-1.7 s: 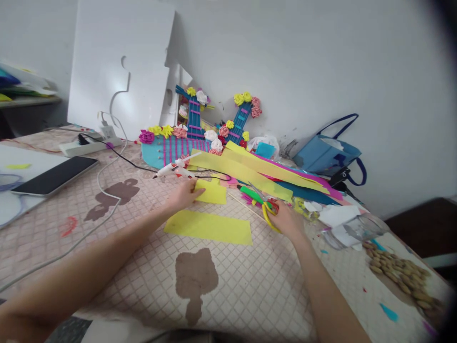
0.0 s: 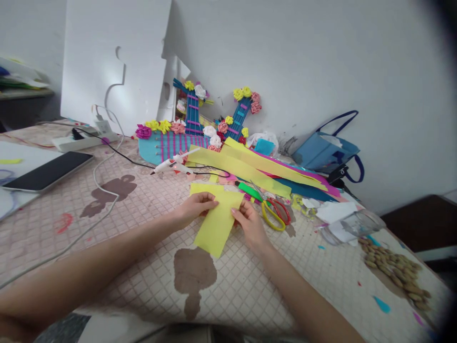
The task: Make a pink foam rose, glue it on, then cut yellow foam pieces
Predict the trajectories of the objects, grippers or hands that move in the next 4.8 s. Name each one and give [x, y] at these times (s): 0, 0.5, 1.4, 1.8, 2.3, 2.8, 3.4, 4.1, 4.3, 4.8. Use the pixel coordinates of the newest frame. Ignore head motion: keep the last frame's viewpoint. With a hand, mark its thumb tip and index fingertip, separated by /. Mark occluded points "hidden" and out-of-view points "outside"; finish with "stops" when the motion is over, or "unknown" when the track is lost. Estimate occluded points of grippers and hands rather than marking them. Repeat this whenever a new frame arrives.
short folded yellow strip: [218, 223] [215, 228] [217, 235] [219, 232] [226, 219] [225, 215] [225, 213] [223, 209] [227, 209] [230, 214]
left hand: [221, 203]/[215, 204] [217, 200]/[219, 199] [225, 210]/[221, 211] [228, 216]/[222, 216] [227, 224]/[223, 224] [227, 216]/[221, 218] [226, 216]/[220, 216] [225, 215]/[219, 213] [226, 216]/[224, 214] [227, 221]/[211, 221]
right hand: [233, 209]/[232, 204] [234, 213]/[230, 214] [226, 213]/[227, 218] [231, 209]/[233, 216] [240, 202]/[238, 203] [231, 208]/[226, 207] [227, 215]/[225, 210] [225, 217]/[224, 212] [233, 208]/[231, 203] [237, 205]/[235, 201]

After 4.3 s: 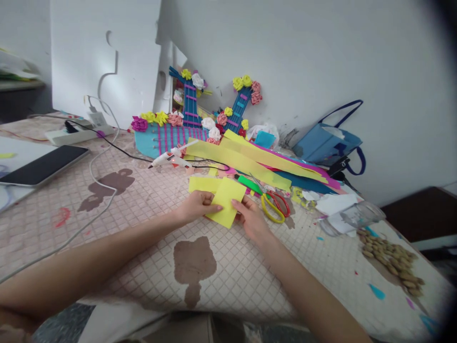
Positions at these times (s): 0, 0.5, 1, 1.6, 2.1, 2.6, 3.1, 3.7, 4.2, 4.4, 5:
short folded yellow strip: [226, 202] [228, 206] [222, 219] [218, 220] [218, 223] [217, 210] [222, 208] [222, 208] [218, 211] [216, 214] [213, 215]
left hand: [225, 209]/[224, 207] [226, 214]/[210, 214] [225, 201]/[219, 203] [227, 202]/[220, 203] [230, 204]/[221, 205] [221, 192]/[221, 193] [225, 202]/[223, 203] [224, 203]/[218, 206] [223, 194]/[223, 194] [220, 192]/[218, 196] [219, 192]/[217, 198]
right hand: [232, 200]/[230, 196] [236, 198]/[234, 194] [228, 203]/[227, 201] [228, 204]/[229, 205] [231, 200]/[232, 204] [226, 204]/[230, 211] [231, 200]/[233, 206] [230, 201]/[233, 206] [225, 206]/[230, 212] [223, 208]/[228, 214] [220, 211]/[227, 217]

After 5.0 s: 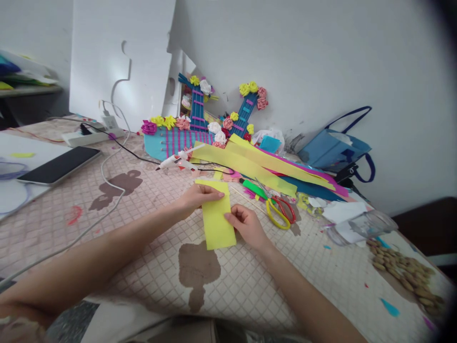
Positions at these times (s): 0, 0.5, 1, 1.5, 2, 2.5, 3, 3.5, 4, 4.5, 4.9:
red and yellow scissors: [277, 206] [277, 206] [277, 206] [277, 206] [277, 206] [277, 206] [277, 206] [277, 206] [278, 200] [279, 192] [245, 222]
short folded yellow strip: [218, 218] [216, 226] [217, 220] [220, 218] [223, 216] [224, 214] [222, 223] [222, 221] [216, 214] [207, 201] [199, 191]
left hand: [225, 196]/[222, 201] [228, 198]/[223, 204] [226, 194]/[218, 205] [224, 195]/[218, 203] [220, 187]/[221, 196] [221, 190]/[223, 196] [229, 212]/[229, 213] [229, 214]/[230, 211] [225, 212]/[225, 210] [215, 197]/[217, 195] [209, 185]/[214, 181]
right hand: [225, 214]/[232, 221] [223, 218]/[229, 224] [223, 216]/[229, 222] [226, 213]/[231, 220] [231, 210]/[235, 217] [232, 208]/[236, 215] [238, 203]/[238, 209] [250, 196]/[245, 201] unknown

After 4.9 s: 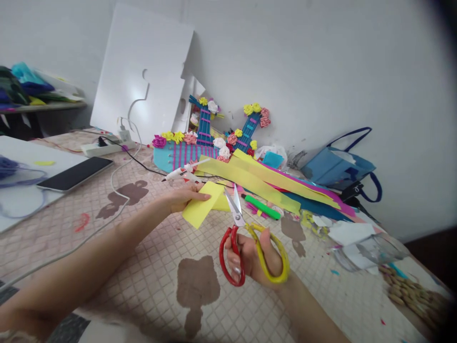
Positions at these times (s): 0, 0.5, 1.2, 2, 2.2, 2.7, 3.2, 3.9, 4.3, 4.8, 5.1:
short folded yellow strip: [202, 204] [201, 205] [201, 208] [200, 209] [199, 208] [201, 213] [202, 214] [203, 218] stops
left hand: [212, 199]/[217, 195] [209, 200]/[214, 197] [206, 208]/[213, 203] [204, 208]/[210, 203] [203, 208]/[211, 203] [205, 215]/[210, 211] [205, 215]/[211, 212] [205, 224]/[210, 217] stops
right hand: [267, 227]/[232, 249] [261, 225]/[230, 252] [257, 227]/[230, 254] [257, 230]/[234, 256] [255, 233]/[233, 256] [253, 231]/[230, 258] [253, 230]/[231, 257] [251, 230]/[228, 257] [251, 232]/[231, 255] [249, 231]/[231, 255] [251, 230]/[236, 246]

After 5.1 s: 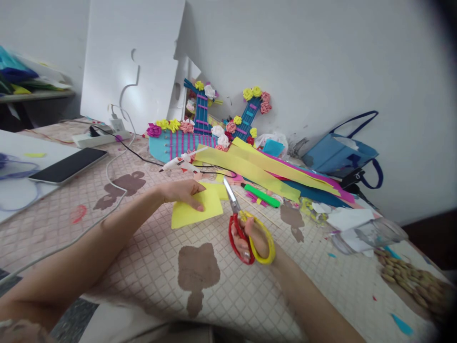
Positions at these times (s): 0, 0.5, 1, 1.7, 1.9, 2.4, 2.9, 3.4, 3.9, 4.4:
red and yellow scissors: [243, 223] [274, 206] stops
short folded yellow strip: [198, 208] [213, 193] stops
long yellow strip: [246, 169] [246, 169] [246, 169] [247, 167] [246, 164] [259, 208] [222, 242] [221, 247] [225, 246] [228, 223]
left hand: [202, 213]/[208, 208] [218, 188]/[219, 174] [213, 192]/[213, 190] [213, 191]/[213, 194] [214, 192]/[213, 194] [225, 190]/[233, 200] unknown
right hand: [250, 218]/[235, 234] [271, 208]/[277, 204] [271, 211]/[278, 207] [262, 176]/[263, 174] [265, 168]/[265, 169] [262, 183]/[259, 177] [237, 233]/[220, 227] [226, 236]/[217, 238] [220, 242]/[218, 241] [227, 214]/[220, 216]

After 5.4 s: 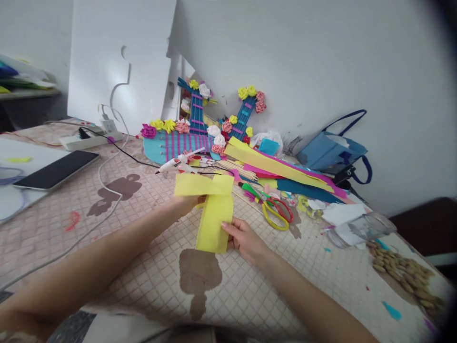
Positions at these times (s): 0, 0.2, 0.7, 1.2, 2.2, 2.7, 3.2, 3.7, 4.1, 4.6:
long yellow strip: [216, 209] [214, 208] [213, 206] [211, 207] [210, 214] [212, 216] [222, 237] [216, 249] [213, 251] [212, 251]
left hand: [214, 186]/[213, 184] [217, 189]/[215, 186] [214, 187]/[213, 185] [212, 183]/[206, 184] [218, 187]/[216, 187] [232, 207]/[228, 197] [233, 224]/[237, 218] [231, 206]/[217, 209] [227, 201]/[217, 205] [228, 202]/[218, 206]
right hand: [222, 223]/[217, 225] [219, 226]/[216, 227] [219, 229]/[218, 237] [217, 234]/[214, 242] [237, 211]/[234, 206] [241, 203]/[238, 200] [246, 199]/[243, 198] [237, 204]/[236, 210] stops

